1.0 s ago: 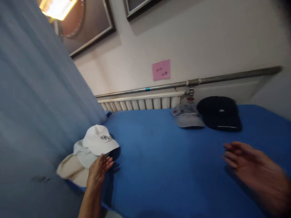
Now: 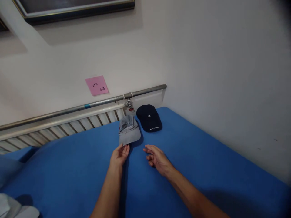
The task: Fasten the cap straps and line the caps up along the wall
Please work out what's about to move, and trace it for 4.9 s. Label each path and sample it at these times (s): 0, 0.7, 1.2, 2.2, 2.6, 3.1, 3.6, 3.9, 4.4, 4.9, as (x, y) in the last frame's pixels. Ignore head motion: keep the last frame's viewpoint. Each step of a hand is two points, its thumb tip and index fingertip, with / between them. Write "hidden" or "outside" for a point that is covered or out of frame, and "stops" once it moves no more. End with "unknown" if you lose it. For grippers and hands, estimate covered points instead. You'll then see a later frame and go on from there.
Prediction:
gray cap with red patch: (129, 130) (123, 150) (127, 173) (127, 165) stops
left hand: (124, 144)/(123, 142) (109, 167)/(106, 156) (107, 183)/(115, 172) (122, 188)/(125, 184) (121, 186)/(123, 187) (123, 188)/(125, 191) (120, 188)/(121, 191) (121, 189)/(121, 192) (122, 189)/(122, 192) (119, 189)/(118, 193)
right hand: (147, 146)/(146, 147) (138, 167)/(136, 170) (139, 159)/(139, 162) (129, 183)/(124, 185) (128, 185)/(124, 187) (129, 185)/(126, 190) (128, 187)/(124, 189) (127, 189)/(123, 193) (127, 189)/(126, 197) (129, 186)/(129, 192)

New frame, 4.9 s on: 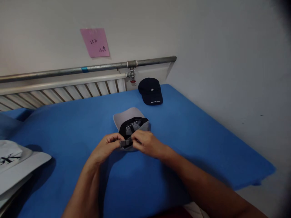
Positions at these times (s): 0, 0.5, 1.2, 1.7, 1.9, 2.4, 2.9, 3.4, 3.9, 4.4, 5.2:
gray cap with red patch: (132, 126) (128, 127) (125, 132) (129, 133) (132, 133) (134, 137) (132, 132) (127, 156) (32, 112) outside hidden
left hand: (125, 142)/(125, 144) (126, 143)/(125, 144) (123, 143)/(123, 144) (125, 144)/(125, 143) (124, 144)/(123, 143) (126, 148)/(125, 146) (113, 132)/(114, 130) (119, 139)/(123, 136) (57, 137)/(54, 137) (23, 155)/(24, 153) (133, 126)/(133, 124)
right hand: (134, 140)/(134, 144) (130, 144)/(127, 144) (133, 145)/(132, 143) (131, 143)/(128, 143) (134, 137)/(133, 139) (137, 132)/(137, 133) (134, 148)/(130, 151) (152, 139)/(152, 142) unknown

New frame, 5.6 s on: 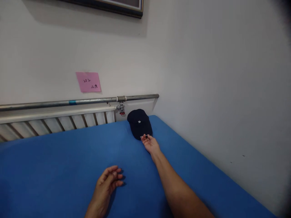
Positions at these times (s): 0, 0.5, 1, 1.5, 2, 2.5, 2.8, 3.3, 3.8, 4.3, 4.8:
dark navy cap: (140, 124) (125, 180) (119, 194) (113, 190) (115, 185) (116, 182) (116, 183) (115, 185) (116, 183) (116, 184) (113, 190)
left hand: (118, 170)/(117, 167) (101, 174)/(116, 178) (104, 177)/(104, 175) (96, 177)/(100, 171) (115, 199)/(118, 190) (117, 198)/(123, 189) (114, 194)/(120, 185) (108, 206)/(118, 187) (110, 208)/(118, 181) (107, 210)/(117, 183) (109, 201)/(113, 197)
right hand: (147, 133)/(148, 133) (143, 148)/(142, 151) (143, 150)/(140, 149) (127, 204)/(114, 211) (127, 191)/(120, 192) (126, 192)/(118, 192) (130, 182)/(123, 183) (117, 198)/(110, 198) (118, 197)/(116, 202) (123, 195)/(122, 200) (124, 195)/(116, 195)

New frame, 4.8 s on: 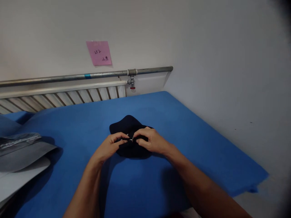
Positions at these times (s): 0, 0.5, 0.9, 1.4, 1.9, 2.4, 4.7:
dark navy cap: (131, 135) (133, 139) (126, 136) (118, 140) (129, 144) (125, 149) (135, 148)
left hand: (129, 140)/(131, 140) (121, 135)/(121, 134) (107, 128)/(105, 128) (87, 125)/(87, 125) (98, 125)/(111, 123) (101, 130)/(106, 125) (118, 149)/(123, 136)
right hand: (139, 139)/(133, 138) (152, 120)/(151, 121) (149, 123)/(145, 120) (145, 134)/(141, 133) (146, 121)/(146, 120) (140, 126)/(141, 127) (149, 123)/(146, 127)

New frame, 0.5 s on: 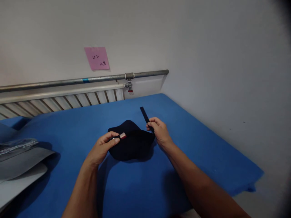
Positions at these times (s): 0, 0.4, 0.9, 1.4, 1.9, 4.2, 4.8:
dark navy cap: (131, 142) (123, 139) (115, 143) (127, 148) (122, 152) (133, 151) (130, 149)
left hand: (119, 139)/(119, 137) (104, 132)/(102, 132) (84, 129)/(84, 129) (96, 129)/(108, 126) (98, 134)/(104, 129) (115, 152)/(121, 139) (119, 139)/(117, 125)
right hand: (149, 123)/(148, 123) (146, 125)/(142, 123) (142, 137)/(138, 136) (143, 123)/(143, 123) (137, 129)/(138, 130) (146, 125)/(144, 130) (145, 124)/(146, 130)

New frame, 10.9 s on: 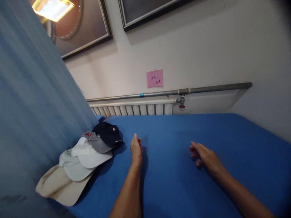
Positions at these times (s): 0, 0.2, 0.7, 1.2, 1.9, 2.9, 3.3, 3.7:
dark navy cap: (109, 134) (109, 134) (109, 133) (170, 134) (173, 163) (171, 158) (173, 155) (175, 158)
right hand: (191, 141)/(190, 149) (185, 145)/(186, 153) (185, 150)/(187, 155) (195, 145)/(193, 149) unknown

